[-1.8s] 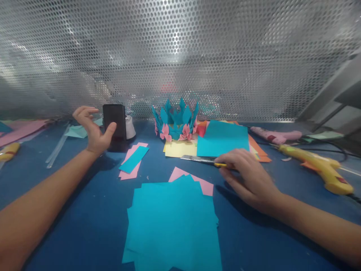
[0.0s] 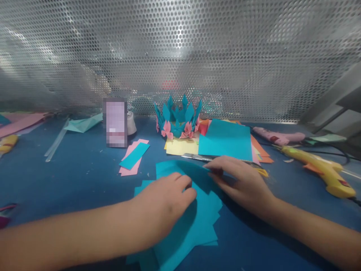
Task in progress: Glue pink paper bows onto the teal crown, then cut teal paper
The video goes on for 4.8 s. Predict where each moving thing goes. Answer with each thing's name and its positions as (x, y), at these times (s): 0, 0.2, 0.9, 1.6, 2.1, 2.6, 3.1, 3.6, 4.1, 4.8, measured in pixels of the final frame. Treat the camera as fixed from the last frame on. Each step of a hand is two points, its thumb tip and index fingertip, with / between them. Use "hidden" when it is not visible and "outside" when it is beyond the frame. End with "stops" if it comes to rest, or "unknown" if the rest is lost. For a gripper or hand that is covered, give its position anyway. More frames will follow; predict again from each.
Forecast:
teal paper sheet: (189, 211) (195, 211) (177, 222) (173, 222) (172, 222) (170, 224) (170, 230) (168, 233) (168, 234) (172, 231)
left hand: (175, 204)/(190, 201) (169, 211)/(182, 209) (177, 199)/(182, 194) (176, 206)/(183, 194) (174, 205)/(181, 193) (175, 204)/(181, 192) (175, 207)/(181, 196) (174, 210)/(179, 198) (174, 211)/(179, 202) (181, 207)/(196, 192)
right hand: (213, 172)/(205, 170) (210, 182)/(200, 182) (203, 210)/(188, 197) (205, 220)/(184, 204) (204, 222)/(182, 206) (204, 225)/(183, 207) (203, 226)/(182, 210) (202, 228)/(180, 212) (202, 230)/(180, 214) (209, 212)/(193, 203)

